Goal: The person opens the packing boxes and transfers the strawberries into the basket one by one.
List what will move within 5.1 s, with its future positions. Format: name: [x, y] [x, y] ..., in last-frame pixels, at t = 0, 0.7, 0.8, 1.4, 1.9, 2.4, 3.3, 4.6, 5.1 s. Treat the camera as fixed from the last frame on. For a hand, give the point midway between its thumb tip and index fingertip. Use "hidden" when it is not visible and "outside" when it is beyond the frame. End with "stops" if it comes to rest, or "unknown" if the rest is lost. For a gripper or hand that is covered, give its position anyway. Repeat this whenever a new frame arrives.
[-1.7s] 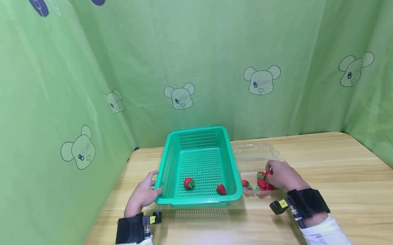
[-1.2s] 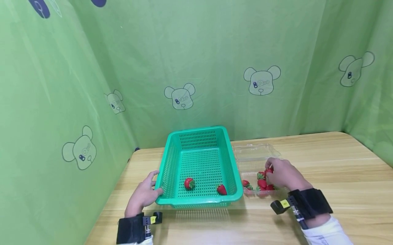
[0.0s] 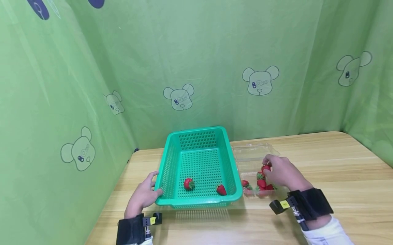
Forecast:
red strawberry: [266, 169] [264, 167] [264, 167] [262, 166] [260, 166] [260, 165] [255, 164] [253, 164] [251, 164]
right hand: [271, 168] [270, 167] [270, 167] [268, 166] [266, 166] [266, 166] [262, 165] [258, 165] [257, 163]

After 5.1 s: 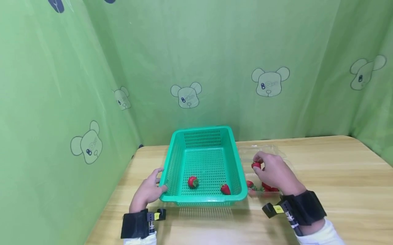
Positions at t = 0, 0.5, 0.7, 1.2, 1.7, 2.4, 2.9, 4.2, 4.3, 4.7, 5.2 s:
red strawberry: [256, 165] [255, 165] [254, 165] [251, 163] [248, 162] [242, 163] [239, 163] [231, 163] [231, 164] stops
right hand: [262, 165] [260, 165] [259, 163] [256, 162] [253, 162] [248, 162] [245, 163] [237, 163] [237, 163] stops

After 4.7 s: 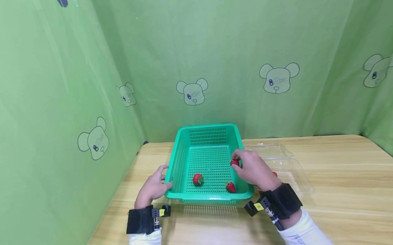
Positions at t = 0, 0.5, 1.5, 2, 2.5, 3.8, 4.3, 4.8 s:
right hand: [241, 162] [240, 163] [245, 162] [253, 161] [261, 163] [279, 178] [277, 183] [278, 183]

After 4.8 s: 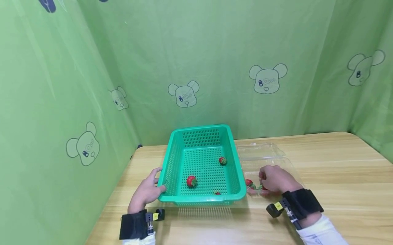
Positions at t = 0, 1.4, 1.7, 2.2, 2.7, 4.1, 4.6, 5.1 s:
red strawberry: [264, 183] [261, 175] [260, 173] [261, 171] [261, 170] [258, 168] [255, 167] [252, 166]
right hand: [270, 181] [267, 174] [266, 173] [266, 172] [266, 170] [263, 167] [261, 166] [257, 166]

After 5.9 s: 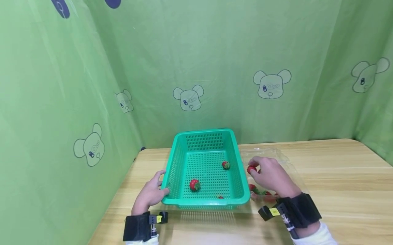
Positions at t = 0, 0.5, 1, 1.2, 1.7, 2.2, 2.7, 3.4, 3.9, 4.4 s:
red strawberry: [252, 169] [251, 169] [250, 168] [250, 168] [248, 167] [245, 166] [242, 167] [237, 168] [219, 186] [219, 186]
right hand: [258, 169] [257, 169] [256, 167] [256, 167] [254, 166] [250, 165] [247, 166] [243, 166] [241, 163] [247, 162]

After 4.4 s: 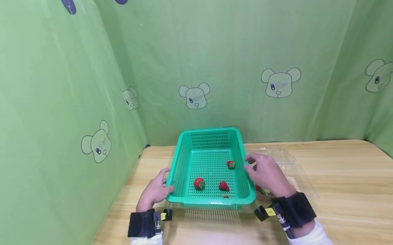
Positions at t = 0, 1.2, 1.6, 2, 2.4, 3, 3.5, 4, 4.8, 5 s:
red strawberry: [258, 188] [258, 188] [258, 188] [258, 187] [258, 187] [258, 183] [260, 179] [261, 175] [262, 171] [264, 170]
right hand: [254, 162] [266, 175] [266, 181] [264, 185] [265, 187] [265, 188] [263, 181] [265, 176] [267, 171] [267, 169]

